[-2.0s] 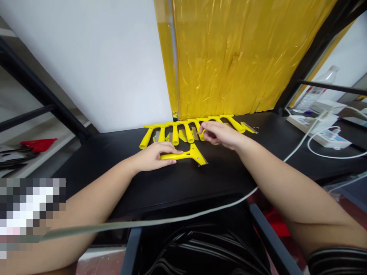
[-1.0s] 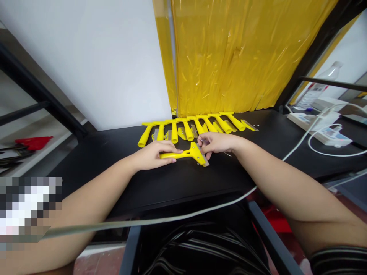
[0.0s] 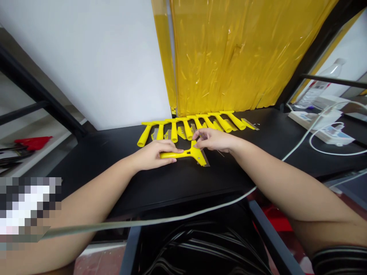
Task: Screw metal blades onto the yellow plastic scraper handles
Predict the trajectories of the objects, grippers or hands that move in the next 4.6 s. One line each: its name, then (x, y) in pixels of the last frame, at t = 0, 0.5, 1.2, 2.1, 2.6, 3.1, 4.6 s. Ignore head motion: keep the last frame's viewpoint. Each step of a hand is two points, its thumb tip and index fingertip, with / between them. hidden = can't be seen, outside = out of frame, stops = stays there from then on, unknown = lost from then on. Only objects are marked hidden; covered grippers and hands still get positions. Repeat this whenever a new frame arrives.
yellow plastic scraper handle: (185, 154) (184, 153) (175, 147) (177, 141) (178, 140) (178, 142) (179, 139)
small red-handled screwdriver: (220, 153) (219, 152) hidden (201, 138) (212, 151) hidden hidden
left hand: (176, 161)/(184, 153) (176, 161)/(184, 153) (167, 154)/(171, 147) (170, 149)/(174, 142) (172, 148)/(175, 141) (173, 149)/(176, 142) (187, 147)/(180, 134)
right hand: (194, 148)/(193, 141) (193, 148)/(193, 145) (197, 154)/(196, 153) (191, 147)/(191, 139) (191, 146)/(195, 134) (191, 142)/(191, 142) (178, 134)/(188, 137)

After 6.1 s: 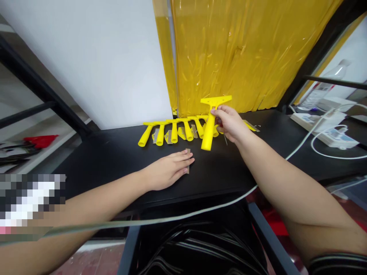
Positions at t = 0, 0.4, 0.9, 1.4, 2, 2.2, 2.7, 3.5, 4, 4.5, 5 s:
metal blade with yellow clamp plate: (187, 163) (148, 163) (128, 148) (136, 138) (136, 136) (137, 136) stops
left hand: (187, 170)/(196, 161) (144, 172)/(157, 162) (127, 152)/(135, 144) (135, 140)/(141, 134) (137, 138)/(140, 136) (137, 142)/(140, 140) (135, 145)/(139, 138) (128, 138)/(131, 133) (129, 179)/(129, 170) (119, 157)/(121, 155) (123, 149)/(125, 148)
right hand: (209, 112)/(215, 113) (208, 114)/(214, 114) (206, 116)/(212, 115) (206, 116)/(212, 115) (205, 116)/(213, 115) (204, 117)/(212, 116) stops

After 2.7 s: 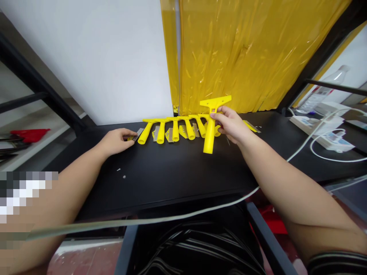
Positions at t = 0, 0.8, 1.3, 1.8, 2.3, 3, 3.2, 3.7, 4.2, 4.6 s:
left hand: (134, 142)/(138, 135) (127, 135)/(129, 129) (128, 178)/(127, 168) (117, 154)/(119, 152) (121, 146)/(123, 145) (122, 146)/(122, 144) (124, 146)/(123, 144) (136, 135)/(136, 135) (128, 136)/(128, 134) (128, 140)/(126, 139)

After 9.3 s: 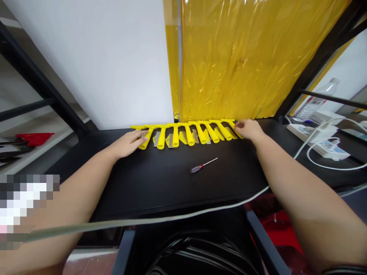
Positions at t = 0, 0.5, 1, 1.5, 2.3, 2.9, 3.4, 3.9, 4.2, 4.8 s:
yellow plastic scraper handle: (138, 128) (138, 128) (138, 128) (137, 129) (135, 134) (135, 136) (135, 135) (135, 135) (135, 134) (137, 130)
yellow plastic scraper handle: (235, 128) (235, 128) (235, 128) (235, 128) (235, 128) (235, 128) (235, 128) (235, 126) (234, 126) (230, 107)
left hand: (147, 139)/(149, 133) (146, 149)/(149, 133) (149, 149)/(150, 133) (139, 135)/(142, 130) (139, 140)/(142, 133) (142, 141)/(142, 134) (140, 141)/(141, 132) (141, 140)/(140, 131) (139, 137)/(139, 130) (139, 129)/(141, 124)

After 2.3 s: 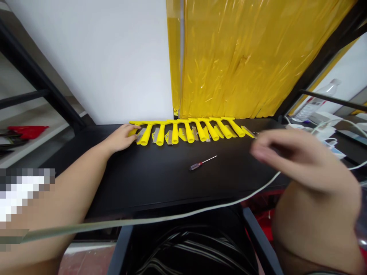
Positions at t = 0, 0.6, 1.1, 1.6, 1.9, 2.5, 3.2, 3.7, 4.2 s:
yellow plastic scraper handle: (236, 127) (236, 127) (236, 127) (235, 124) (234, 125) (231, 105) (193, 149) (183, 139) (164, 148)
left hand: (138, 136)/(141, 129) (141, 137)/(141, 130) (139, 137)/(140, 128) (139, 136)/(139, 127) (138, 133)/(138, 126) (138, 125)/(140, 120) (174, 152)/(180, 147) (165, 134)/(163, 131) (156, 125)/(156, 126)

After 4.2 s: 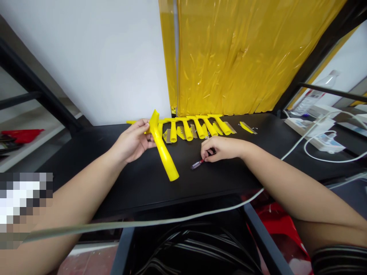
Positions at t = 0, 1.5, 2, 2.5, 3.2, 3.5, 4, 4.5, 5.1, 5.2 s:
small red-handled screwdriver: (202, 161) (213, 151) (213, 151) (213, 151) (213, 151) (213, 151) (213, 151) (213, 151) (191, 151) (190, 149)
yellow plastic scraper handle: (162, 147) (141, 168) (143, 167) (162, 150) (167, 153) stops
left hand: (152, 124)/(152, 125) (163, 157)/(161, 149) (162, 157)/(165, 146) (166, 154)/(165, 148) (169, 155)/(170, 151) (169, 155)/(170, 150) (171, 157)/(172, 152) (171, 158)/(174, 150) (173, 159)/(176, 149) (174, 157)/(179, 147)

